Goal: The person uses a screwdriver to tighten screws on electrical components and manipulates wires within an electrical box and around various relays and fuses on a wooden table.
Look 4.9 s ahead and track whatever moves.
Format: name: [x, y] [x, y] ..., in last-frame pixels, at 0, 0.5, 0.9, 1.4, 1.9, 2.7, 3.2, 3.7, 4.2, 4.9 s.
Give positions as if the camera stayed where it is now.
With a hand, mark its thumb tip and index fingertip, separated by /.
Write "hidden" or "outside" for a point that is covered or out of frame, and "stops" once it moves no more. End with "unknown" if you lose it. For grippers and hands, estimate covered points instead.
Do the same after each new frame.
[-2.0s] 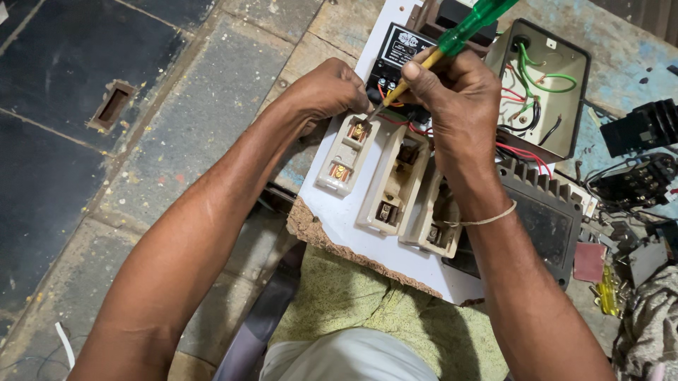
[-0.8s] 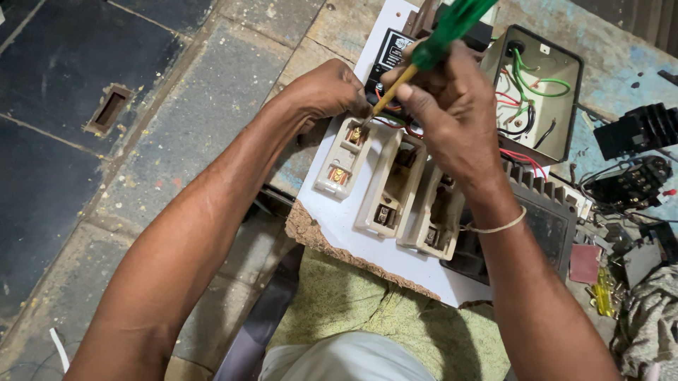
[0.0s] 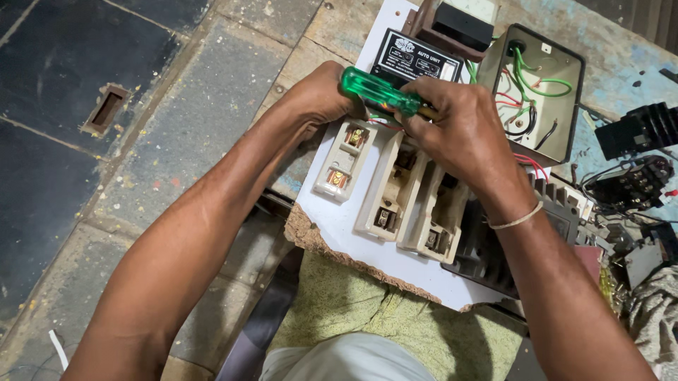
green-handled screwdriver with yellow shaft: [400, 102] [406, 96] [413, 87] [411, 88] [408, 91] [382, 109] [373, 126] stops
left hand: [363, 117]/[363, 106] [364, 116]/[362, 114] [357, 112]/[355, 107] [363, 109]/[358, 102] [352, 114]/[349, 109] [366, 102]/[361, 115] [359, 108]/[357, 122] [356, 111]/[352, 126] [360, 107]/[355, 122] [358, 107]/[354, 119]
right hand: [415, 114]/[402, 105] [417, 116]/[407, 114] [421, 107]/[409, 110] [420, 107]/[409, 109] [420, 108]/[408, 109] [396, 127]/[385, 104] [399, 116]/[384, 111] [400, 118]/[383, 121] [401, 110]/[394, 122] [401, 111]/[380, 106]

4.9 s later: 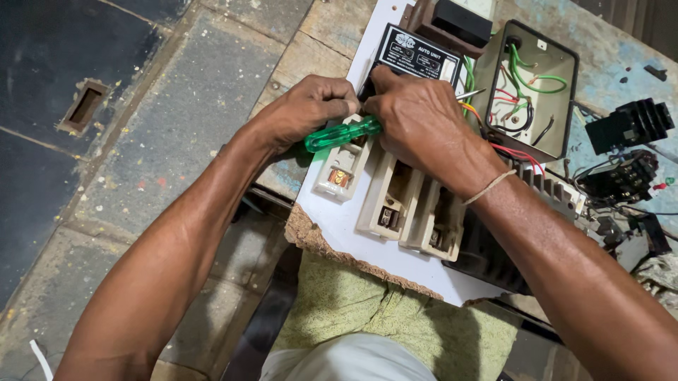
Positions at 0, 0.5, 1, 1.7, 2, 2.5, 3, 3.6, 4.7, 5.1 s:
green-handled screwdriver with yellow shaft: [364, 127] [362, 128] [474, 47] [548, 47] [535, 57] [535, 51] [480, 58] [469, 60] [460, 64] [460, 66]
left hand: [354, 107]/[350, 119] [349, 116]/[350, 121] [352, 121]/[358, 120] [367, 119]/[361, 119] [366, 122]/[364, 127] [365, 117]/[360, 115] [361, 112]/[362, 108] [360, 114]/[360, 111] [365, 112]/[363, 127] [365, 115]/[369, 119]
right hand: [398, 111]/[377, 106] [393, 114]/[378, 115] [458, 75]/[458, 64] [522, 53]/[539, 43] [503, 72]/[518, 52] [513, 60]/outside [462, 87]/[592, 40] [445, 86]/[577, 36] [450, 66]/[555, 25] [453, 64]/[548, 24]

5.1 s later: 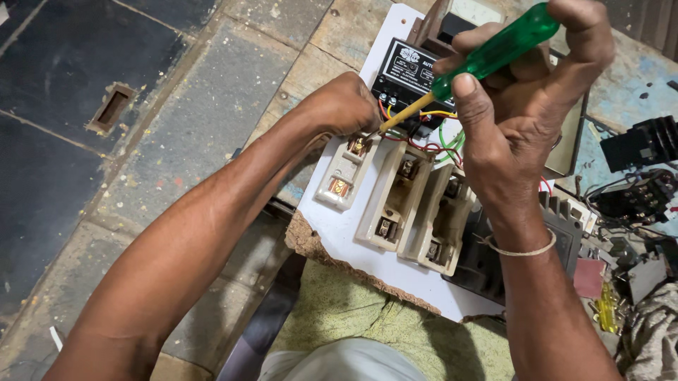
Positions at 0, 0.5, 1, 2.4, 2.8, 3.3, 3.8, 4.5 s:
green-handled screwdriver with yellow shaft: [456, 80] [445, 80] [447, 71] [426, 71] [416, 82] [410, 80] [421, 76] [437, 73]
right hand: [451, 77]/[540, 41] [433, 86]/[517, 32] [451, 72]/outside [438, 70]/outside [420, 76]/outside [401, 63]/outside [414, 55]/outside [446, 66]/outside

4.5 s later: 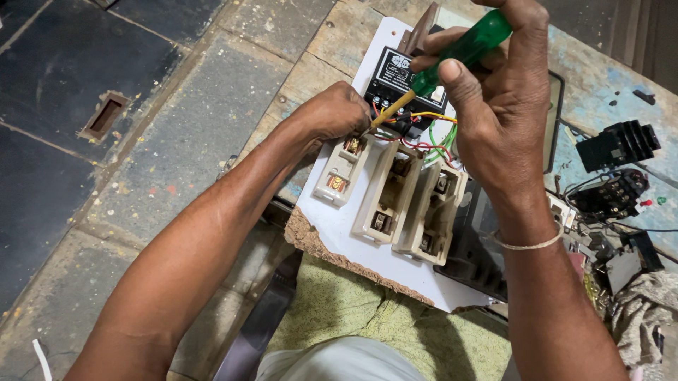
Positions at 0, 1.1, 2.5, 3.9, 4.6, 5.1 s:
green-handled screwdriver with yellow shaft: [433, 76] [412, 84] [401, 82] [395, 96] [397, 87] [471, 86]
left hand: [362, 124]/[368, 130] [360, 120]/[368, 130] [361, 134]/[374, 125] [362, 118]/[375, 128] [374, 129]/[370, 142] [337, 144]/[358, 126]
right hand: [441, 70]/[483, 9] [419, 57]/[445, 12] [391, 70]/[425, 18] outside/[429, 52] outside/[423, 63] [594, 6]/[527, 59]

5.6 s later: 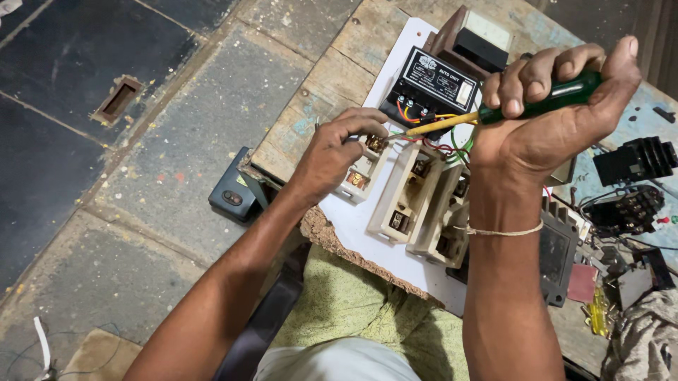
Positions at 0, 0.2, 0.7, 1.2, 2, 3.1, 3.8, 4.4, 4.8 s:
green-handled screwdriver with yellow shaft: [490, 113] [489, 114] [487, 117] [463, 83] [449, 86] [442, 92] stops
left hand: [356, 153]/[384, 141] [357, 153]/[383, 144] [359, 154]/[382, 146] [358, 152]/[383, 144] [359, 151]/[387, 137] [366, 138]/[387, 121] [374, 109]/[390, 125] [379, 108]/[387, 131] [375, 104]/[389, 128]
right hand: [629, 64]/[557, 98] [629, 65]/[555, 97] [628, 75]/[554, 101] [515, 41]/[526, 1] [451, 75]/[483, 33] [448, 72]/[486, 0] [447, 69]/[490, 19] [437, 44]/[483, 19] [446, 56]/[481, 16]

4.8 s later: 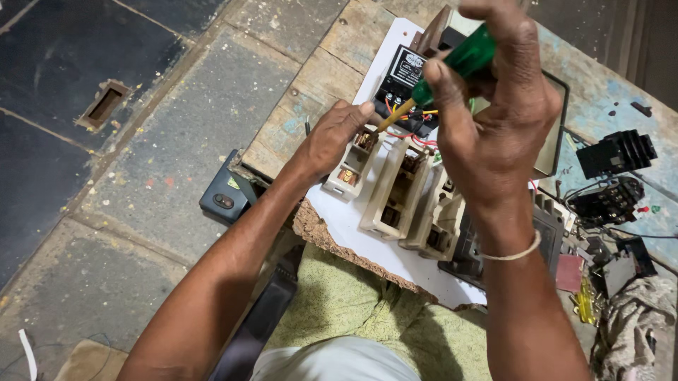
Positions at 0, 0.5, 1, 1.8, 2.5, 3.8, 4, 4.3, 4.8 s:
right hand: [436, 56]/[468, 17] [425, 61]/[465, 28] [434, 56]/[462, 23] [428, 62]/[461, 29] outside/[446, 32] outside/[472, 40] [475, 2]/[452, 56] [516, 13]/[475, 19] outside/[450, 68]

